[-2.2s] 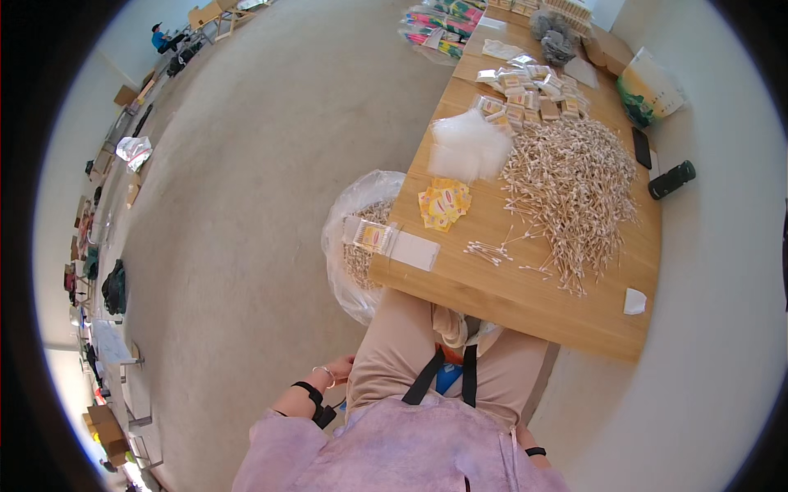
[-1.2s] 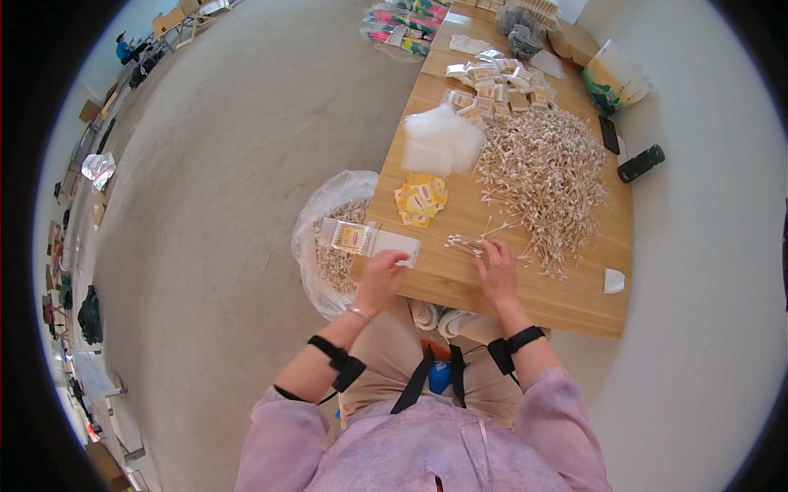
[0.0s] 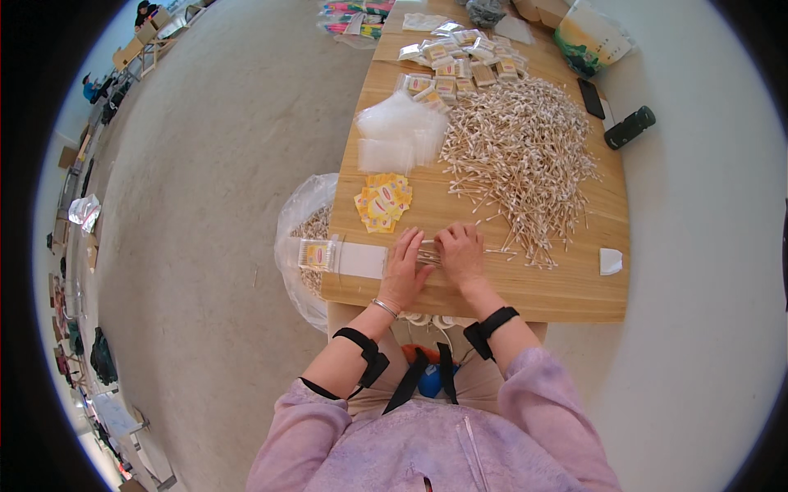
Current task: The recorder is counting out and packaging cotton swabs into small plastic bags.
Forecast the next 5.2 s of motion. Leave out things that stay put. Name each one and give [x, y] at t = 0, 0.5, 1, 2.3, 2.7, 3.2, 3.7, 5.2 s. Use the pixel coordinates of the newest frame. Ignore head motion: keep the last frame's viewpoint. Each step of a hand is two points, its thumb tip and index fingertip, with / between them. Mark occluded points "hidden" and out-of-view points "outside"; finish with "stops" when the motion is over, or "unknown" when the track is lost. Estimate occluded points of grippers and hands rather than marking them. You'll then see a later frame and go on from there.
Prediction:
small bunch of cotton swabs: [427, 253] [446, 257] [433, 252] [425, 258] [423, 252] [436, 257] [426, 250] [428, 258]
left hand: [430, 265]/[424, 237] [437, 268]/[436, 246] [436, 268]/[428, 234] [402, 240]/[408, 226] [397, 237]/[406, 225] [398, 236]/[406, 224] [399, 233]/[405, 221] [405, 241]/[415, 227]
right hand: [444, 243]/[441, 237] [492, 251]/[495, 242] [439, 242]/[439, 238] [414, 280]/[437, 238] [412, 280]/[430, 237] [412, 301]/[427, 258] [439, 255]/[460, 228] [446, 247]/[443, 232]

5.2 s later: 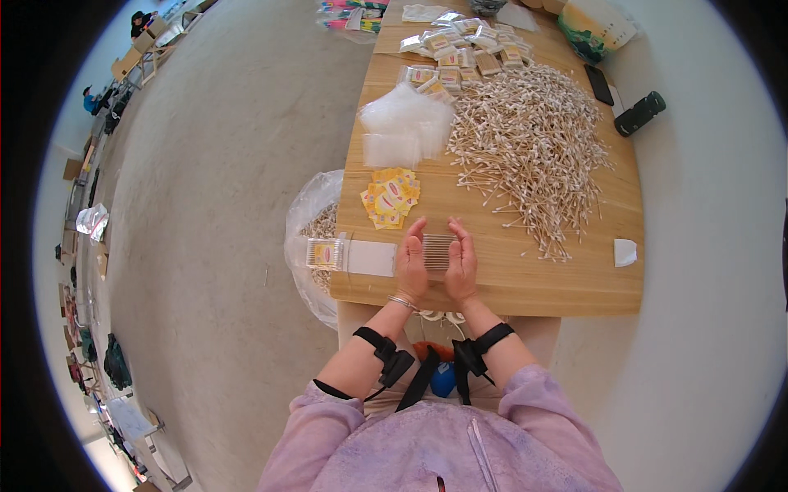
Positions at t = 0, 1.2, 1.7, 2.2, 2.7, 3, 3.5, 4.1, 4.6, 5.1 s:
right hand: [454, 241]/[451, 225] [453, 250]/[447, 239] [447, 247]/[445, 231] [450, 244]/[449, 227] [421, 287]/[442, 243] [430, 282]/[446, 240] stops

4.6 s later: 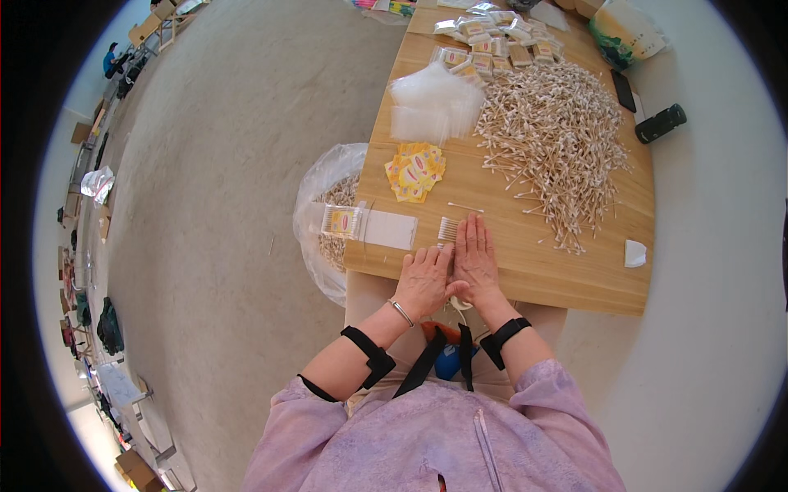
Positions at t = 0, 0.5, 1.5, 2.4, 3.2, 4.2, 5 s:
small bunch of cotton swabs: [451, 231] [450, 231] [452, 237] [444, 240] [395, 232] [387, 231] [383, 230]
left hand: [466, 284]/[451, 241] [465, 278]/[451, 237] [444, 259]/[450, 227] [438, 230]/[435, 209] unknown
right hand: [451, 259]/[464, 221] [450, 261]/[464, 221] [444, 265]/[465, 220] [431, 266]/[456, 228] [384, 255]/[408, 219] [377, 256]/[400, 218] [373, 257]/[397, 218]

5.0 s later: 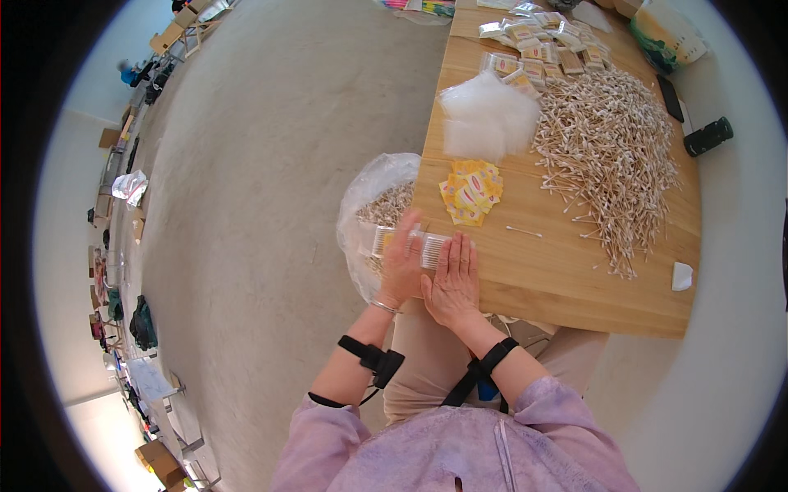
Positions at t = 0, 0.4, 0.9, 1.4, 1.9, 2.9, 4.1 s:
small bunch of cotton swabs: [435, 251] [418, 249] [415, 248] [421, 248] hidden hidden hidden
small clear swab bag with yellow label: [385, 242] [394, 245] [398, 246] [400, 245] [402, 244] [383, 239] [394, 238]
left hand: [417, 235]/[418, 214] [383, 225]/[393, 218] [379, 225]/[391, 217] unknown
right hand: [424, 279]/[450, 239] [410, 279]/[437, 238] [405, 270]/[432, 233] [431, 240]/[438, 212] [410, 238]/[410, 214] [401, 237]/[396, 219] [398, 233]/[400, 217]

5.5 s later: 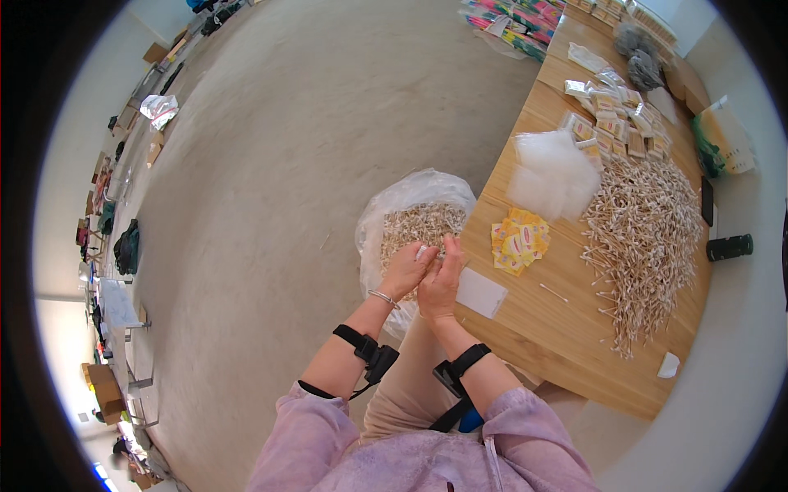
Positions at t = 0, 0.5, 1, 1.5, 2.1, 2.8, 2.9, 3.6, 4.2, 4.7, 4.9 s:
small clear swab bag with yellow label: [430, 257] [387, 249] [451, 274] [506, 356] [522, 347] [522, 350] [522, 347] [527, 338] stops
left hand: [433, 248]/[426, 258] [380, 226]/[381, 235] [449, 265]/[455, 275] [521, 376]/[533, 366] [529, 366]/[537, 358] [525, 367]/[534, 357] [525, 364]/[532, 354] [524, 334]/[523, 329] [519, 336]/[523, 323] [515, 337]/[521, 326] [524, 339]/[528, 328]
right hand: [437, 261]/[447, 238] [421, 243]/[444, 219] [473, 257]/[472, 264] [501, 351]/[503, 340] [540, 357]/[544, 358] [540, 362]/[542, 353] [542, 360]/[544, 353] [534, 339]/[538, 340] [528, 347]/[533, 335] [531, 343]/[535, 332] [531, 343]/[538, 328]

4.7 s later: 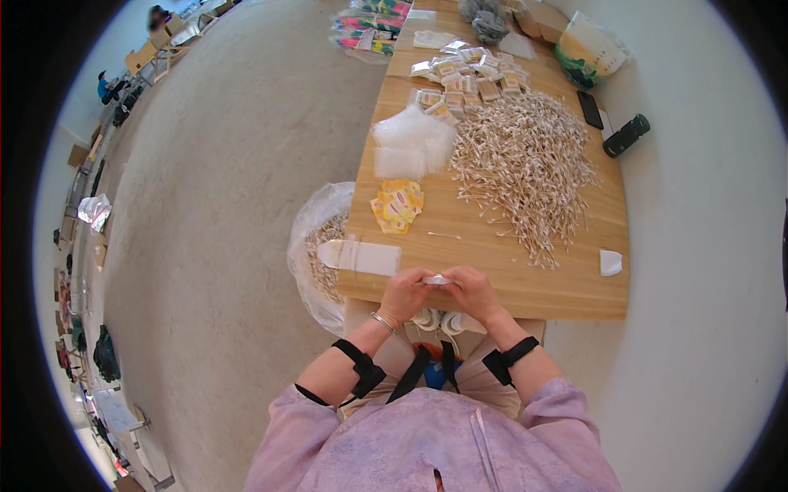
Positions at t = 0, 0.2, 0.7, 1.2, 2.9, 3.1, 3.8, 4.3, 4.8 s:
left hand: [431, 288]/[432, 277] [436, 285]/[435, 273] [432, 284]/[436, 279] [429, 286]/[439, 279] [426, 281]/[423, 277] [426, 281]/[423, 278] [424, 277]/[422, 275] [416, 287]/[425, 278] [425, 271]/[423, 270]

